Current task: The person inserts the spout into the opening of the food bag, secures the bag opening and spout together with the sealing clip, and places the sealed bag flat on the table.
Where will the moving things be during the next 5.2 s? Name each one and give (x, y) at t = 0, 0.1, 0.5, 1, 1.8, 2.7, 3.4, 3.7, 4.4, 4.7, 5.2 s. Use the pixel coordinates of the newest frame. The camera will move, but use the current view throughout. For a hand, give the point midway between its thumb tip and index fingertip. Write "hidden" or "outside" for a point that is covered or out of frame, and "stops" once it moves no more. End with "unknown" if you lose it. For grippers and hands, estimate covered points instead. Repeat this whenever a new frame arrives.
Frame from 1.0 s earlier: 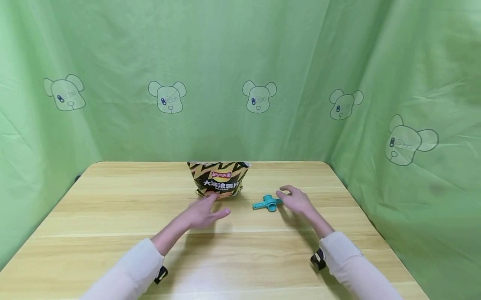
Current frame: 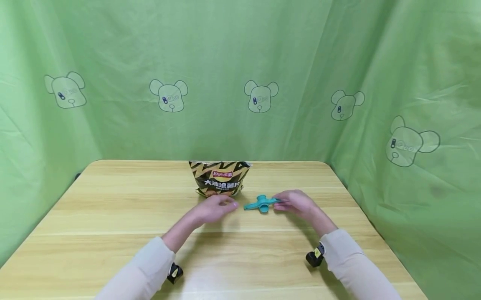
teal pour spout: (262, 203) (261, 204) (250, 205) (242, 204) (234, 208) (232, 213) (230, 213) (229, 212) (233, 209) (234, 209) (239, 206)
teal sealing clip: (261, 204) (259, 205) (249, 206) (240, 205) (234, 208) (233, 212) (231, 212) (230, 212) (233, 215) (232, 216) (228, 221)
left hand: (248, 201) (248, 202) (242, 202) (238, 202) (229, 203) (232, 199) (228, 200) (227, 201) (230, 205) (230, 207) (222, 211)
right hand: (286, 196) (285, 197) (274, 199) (266, 199) (255, 203) (245, 205) (242, 205) (242, 204) (245, 200) (246, 201) (253, 196)

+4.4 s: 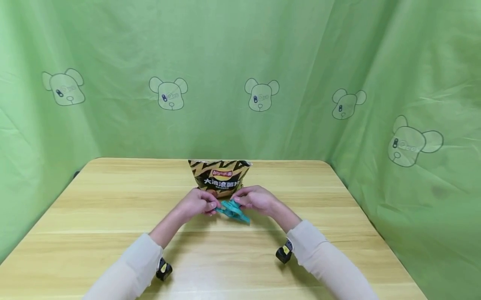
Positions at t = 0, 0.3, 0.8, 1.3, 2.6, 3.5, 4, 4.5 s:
teal pour spout: (233, 208) (234, 208) (239, 205) (243, 202) (244, 193) (253, 163) (248, 159) (246, 159)
teal sealing clip: (232, 214) (232, 216) (227, 220) stops
left hand: (230, 205) (229, 206) (222, 210) (223, 199) (245, 162) stops
right hand: (245, 200) (245, 200) (253, 195) (256, 194) (257, 184) (267, 156) (263, 152) (259, 155)

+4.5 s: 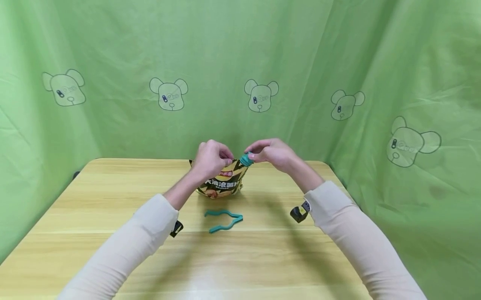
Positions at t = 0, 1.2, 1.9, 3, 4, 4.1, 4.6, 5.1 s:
right hand: (259, 155) (255, 159) (253, 160) (256, 159) (260, 157) (261, 157) (267, 173) (252, 203)

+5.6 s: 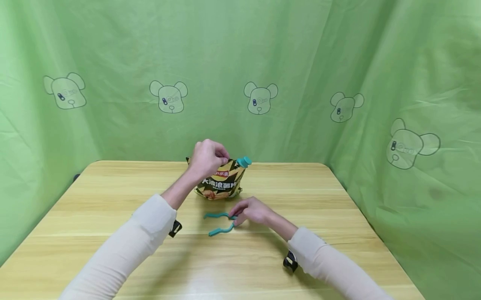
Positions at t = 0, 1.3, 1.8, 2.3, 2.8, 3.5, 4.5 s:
teal sealing clip: (224, 223) (227, 219) (243, 196) (259, 184) (259, 173) (249, 169) (240, 163)
right hand: (244, 218) (249, 218) (265, 198) (281, 187) (280, 179) (268, 176) (260, 170)

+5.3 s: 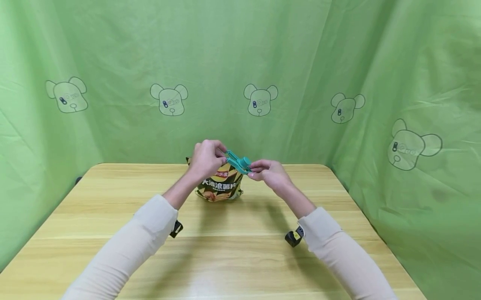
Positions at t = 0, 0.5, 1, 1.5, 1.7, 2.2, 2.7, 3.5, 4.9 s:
right hand: (260, 170) (259, 170) (257, 171) (255, 171) (255, 171) (255, 171) (255, 171) (254, 171) (245, 167)

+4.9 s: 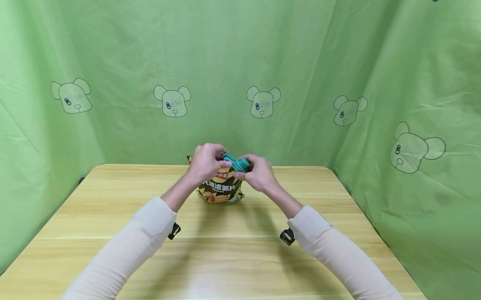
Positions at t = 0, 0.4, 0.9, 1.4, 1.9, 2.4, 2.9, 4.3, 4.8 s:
left hand: (243, 160) (243, 162) (243, 163) (242, 163) (242, 163) (241, 162) (242, 161) (236, 163) (220, 157)
right hand: (248, 168) (248, 168) (247, 169) (247, 170) (247, 170) (246, 169) (247, 170) (257, 175) (258, 175)

